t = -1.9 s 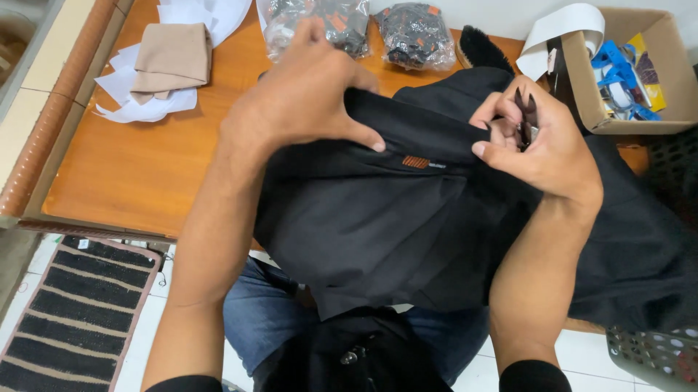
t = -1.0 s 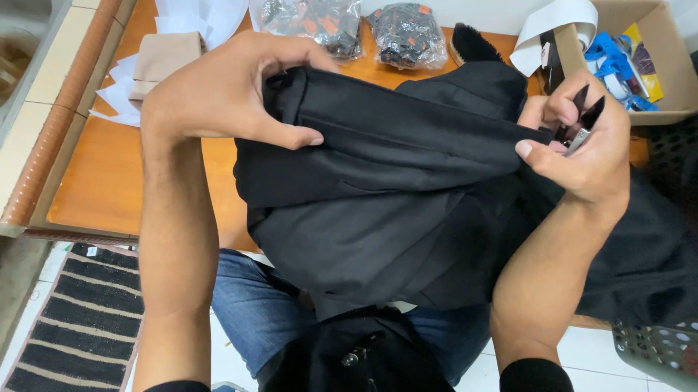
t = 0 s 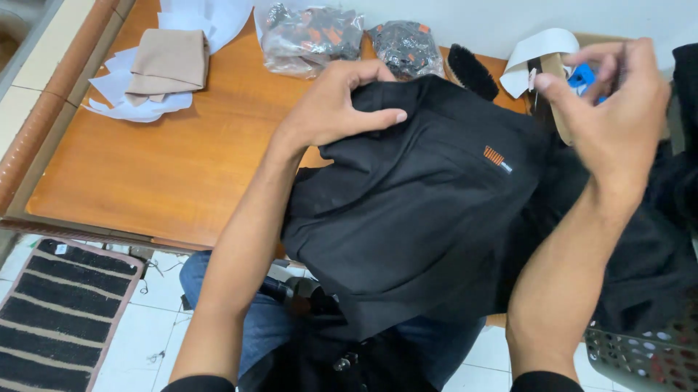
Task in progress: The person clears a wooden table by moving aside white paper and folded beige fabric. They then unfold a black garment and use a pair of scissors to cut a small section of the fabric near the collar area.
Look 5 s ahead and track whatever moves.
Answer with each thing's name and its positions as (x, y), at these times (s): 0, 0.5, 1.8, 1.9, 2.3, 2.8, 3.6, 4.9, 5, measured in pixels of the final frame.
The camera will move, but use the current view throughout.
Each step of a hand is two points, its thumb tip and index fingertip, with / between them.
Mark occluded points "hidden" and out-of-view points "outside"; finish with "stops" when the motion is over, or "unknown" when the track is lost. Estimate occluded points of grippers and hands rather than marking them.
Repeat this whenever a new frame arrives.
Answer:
black trousers: (425, 201) (408, 196) (434, 189) (430, 182) (428, 182) (438, 186) (415, 185) (457, 231) (445, 228)
small thread snips scissors: (520, 115) (433, 107) (478, 126) (485, 119) (495, 109) (407, 80) hidden hidden hidden
left hand: (403, 114)/(392, 104) (396, 325)/(391, 257) (395, 105)/(394, 107) (389, 97)/(393, 102) (377, 95)/(386, 105) (386, 137)/(370, 150) (367, 96)/(362, 114) (371, 221)/(364, 192) (366, 213)/(367, 189)
right hand: (539, 74)/(587, 69) (392, 127)/(435, 115) (439, 142)/(449, 135) (445, 135)/(457, 132) (474, 107)/(459, 121) (406, 89)/(395, 72) (392, 63)/(383, 71) (637, 238)/(625, 237) (587, 218)/(589, 215)

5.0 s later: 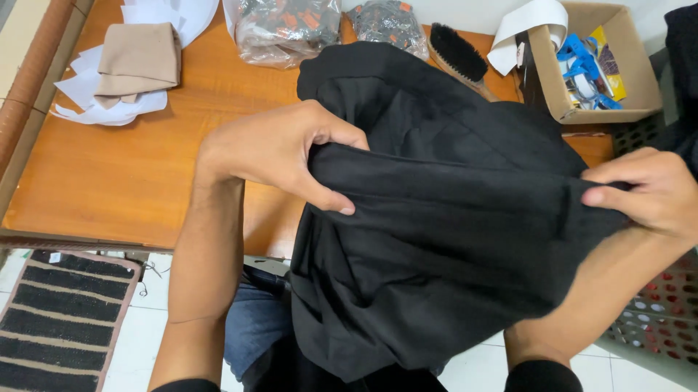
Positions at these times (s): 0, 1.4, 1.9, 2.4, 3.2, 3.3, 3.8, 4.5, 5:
black trousers: (436, 218) (407, 225) (488, 242) (475, 243) (427, 230) (428, 230) (425, 231) (441, 232) (429, 226)
left hand: (351, 210)/(351, 185) (355, 187)/(333, 186) (362, 247)/(363, 221) (331, 242)/(364, 188) (343, 206)/(350, 144) (341, 205)/(345, 150) (328, 152)/(351, 112) (381, 215)/(380, 160) (380, 206)/(374, 156)
right hand: (582, 197)/(584, 193) (492, 201)/(504, 193) unknown

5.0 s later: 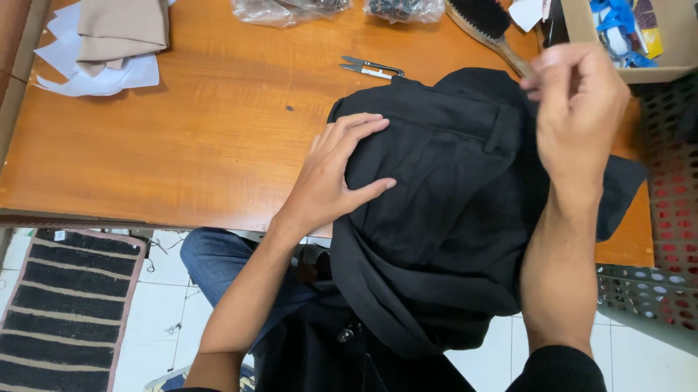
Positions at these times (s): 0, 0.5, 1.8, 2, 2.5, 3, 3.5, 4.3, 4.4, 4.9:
black trousers: (447, 201) (440, 208) (470, 202) (461, 204) (454, 205) (417, 221) (412, 220) (408, 171) (400, 170) (397, 198)
small thread snips scissors: (372, 69) (372, 69) (372, 69) (372, 69) (372, 69) (372, 69) (374, 67) (562, 71) (556, 117) (578, 97)
left hand: (393, 180)/(387, 124) (392, 149)/(393, 78) (428, 151)/(412, 139) (416, 133)/(404, 141) (435, 174)/(443, 127) (394, 168)/(374, 177) (387, 208)/(387, 180) unknown
right hand: (531, 67)/(544, 59) (430, 145)/(437, 103) (438, 234)/(435, 230) (472, 206)/(473, 207) (414, 228)/(416, 219) (393, 65)/(397, 63) (390, 83)/(398, 78) (484, 110)/(539, 108) (475, 157)/(527, 158) (493, 135)/(533, 142)

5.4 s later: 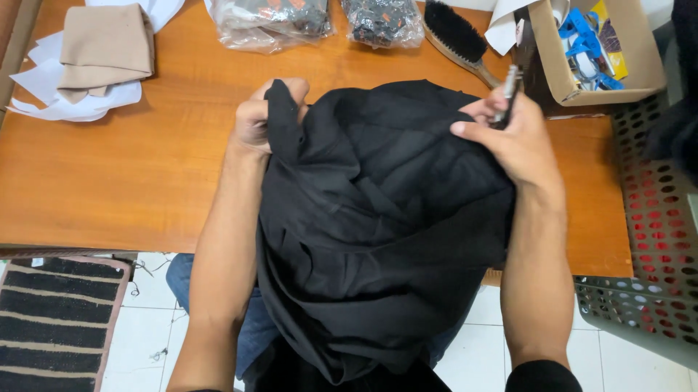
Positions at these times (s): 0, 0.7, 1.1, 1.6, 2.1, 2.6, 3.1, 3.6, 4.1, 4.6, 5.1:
black trousers: (382, 218) (377, 221) (367, 212) (371, 190) (364, 193) (362, 191) (360, 192) (360, 194) (357, 187) stops
small thread snips scissors: (509, 91) (449, 35) (485, 13) (482, 31) (464, 40) (482, 44) (410, 80) (409, 109) (407, 110) (390, 127) (390, 127)
left hand: (285, 118)/(274, 110) (289, 102)/(272, 93) (348, 113)/(357, 67) (352, 118)/(361, 98) (345, 119)/(362, 94) (351, 117)/(364, 94) (359, 119)/(362, 112) (361, 120)/(369, 101) (355, 119)/(367, 96) (355, 122)/(366, 91) (355, 125)/(367, 92)
right hand: (455, 129)/(498, 116) (381, 78)/(411, 46) (426, 75)/(465, 57) (435, 84)/(470, 67) (400, 105)/(440, 78) (484, 70)/(456, 87) (407, 85)/(399, 90) (385, 119)/(388, 119) (382, 129)/(387, 110) stops

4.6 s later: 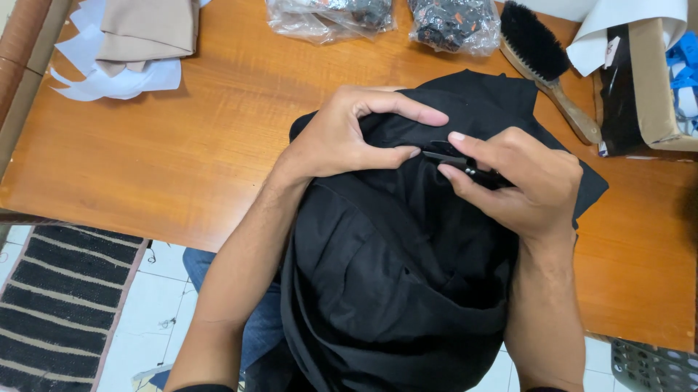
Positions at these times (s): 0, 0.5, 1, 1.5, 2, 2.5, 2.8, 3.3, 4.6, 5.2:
small thread snips scissors: (458, 162) (457, 160) (455, 159) (454, 158) (456, 160) (455, 159) (458, 162) (452, 160) (523, 153) (477, 154)
left hand: (420, 153)/(440, 120) (418, 156)/(441, 120) (419, 156)/(442, 123) (418, 157)/(441, 125) (418, 157)/(440, 122) (416, 158)/(442, 123) (416, 157)/(442, 121) (417, 157)/(443, 123) (406, 170)/(443, 127) (413, 165)/(444, 112)
right hand: (444, 158)/(457, 140) (441, 155)/(452, 140) (439, 155)/(450, 142) (441, 153)/(449, 144) (444, 152)/(454, 142) (442, 152)/(450, 145) (446, 153)/(456, 143) (440, 154)/(446, 144) (457, 170)/(471, 159) (445, 150)/(460, 120)

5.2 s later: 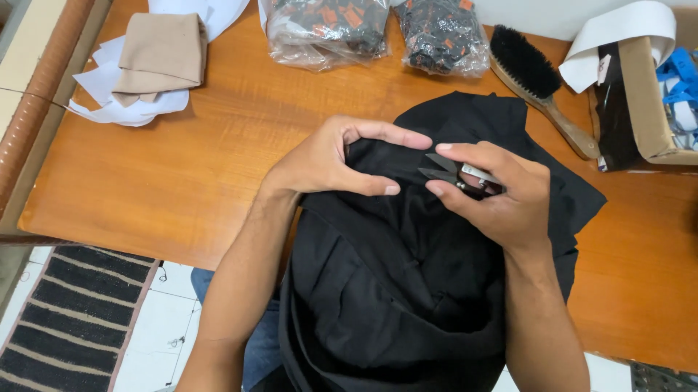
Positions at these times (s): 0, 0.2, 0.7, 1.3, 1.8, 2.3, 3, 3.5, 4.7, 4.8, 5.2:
small thread snips scissors: (460, 176) (444, 183) (426, 192) (424, 191) (423, 190) (437, 188) (513, 150) (498, 146) (503, 162) stops
left hand: (397, 188)/(425, 138) (398, 187)/(427, 136) (392, 192)/(432, 144) (389, 192)/(430, 143) (390, 193)/(431, 143) (386, 187)/(433, 143) (399, 184)/(434, 140) (404, 178)/(428, 138) (407, 182)/(431, 157) (408, 182)/(432, 157) (409, 177)/(426, 161)
right hand: (430, 172)/(443, 144) (421, 179)/(428, 158) (425, 183)/(421, 164) (425, 181)/(420, 169) (428, 180)/(421, 168) (419, 182)/(429, 170) (469, 143)/(482, 110) (456, 146)/(464, 144) (456, 148)/(474, 151) (457, 146)/(474, 149) (466, 140)/(478, 145)

